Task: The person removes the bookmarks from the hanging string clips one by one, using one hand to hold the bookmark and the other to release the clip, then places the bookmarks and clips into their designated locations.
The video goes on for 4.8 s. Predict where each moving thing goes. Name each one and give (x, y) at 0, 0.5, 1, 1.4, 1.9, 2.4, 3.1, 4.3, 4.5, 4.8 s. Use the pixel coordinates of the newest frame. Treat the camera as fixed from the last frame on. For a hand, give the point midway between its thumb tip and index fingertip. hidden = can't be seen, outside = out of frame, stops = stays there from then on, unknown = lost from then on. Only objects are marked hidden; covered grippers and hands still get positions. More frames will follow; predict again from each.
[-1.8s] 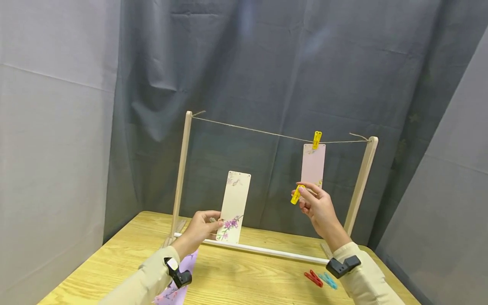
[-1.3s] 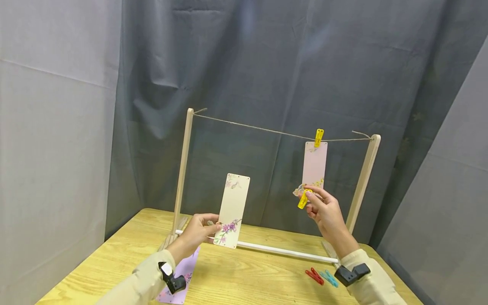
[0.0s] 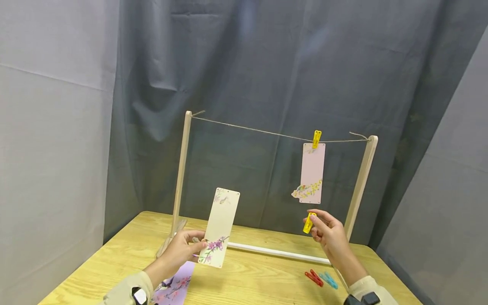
cream bookmark with purple flowers: (219, 228) (208, 234) (201, 245) (202, 253) (196, 255) (193, 257) (190, 261) (182, 277) stops
yellow clothespin: (309, 223) (313, 234) (323, 254) (332, 266) (330, 276) (328, 284) (324, 290) stops
left hand: (217, 237) (206, 245) (199, 255) (200, 263) (194, 265) (190, 266) (189, 270) (182, 271) (182, 271) (181, 275)
right hand: (316, 212) (319, 223) (326, 240) (335, 252) (332, 260) (329, 267) (320, 277) (319, 281) stops

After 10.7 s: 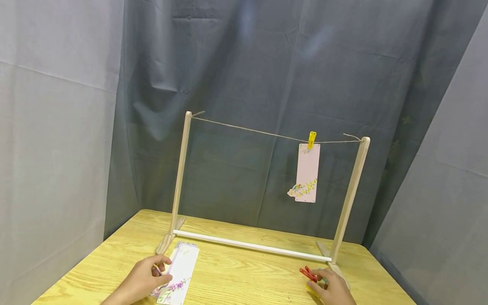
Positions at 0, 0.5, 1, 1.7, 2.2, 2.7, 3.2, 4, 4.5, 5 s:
left hand: (181, 268) (183, 267) (185, 260) (183, 254) (186, 252) (200, 240) (212, 231) (226, 215) (241, 208) (255, 205)
right hand: (312, 274) (312, 272) (314, 266) (318, 260) (328, 247) (330, 239) (333, 227) (333, 205) (334, 190) (334, 179)

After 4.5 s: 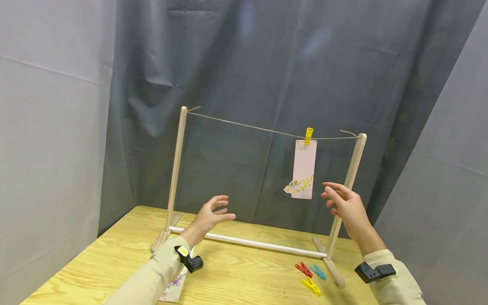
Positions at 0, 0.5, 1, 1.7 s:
left hand: (237, 205) (251, 202) (264, 196) (286, 190)
right hand: (330, 187) (330, 176) (327, 162) (329, 150)

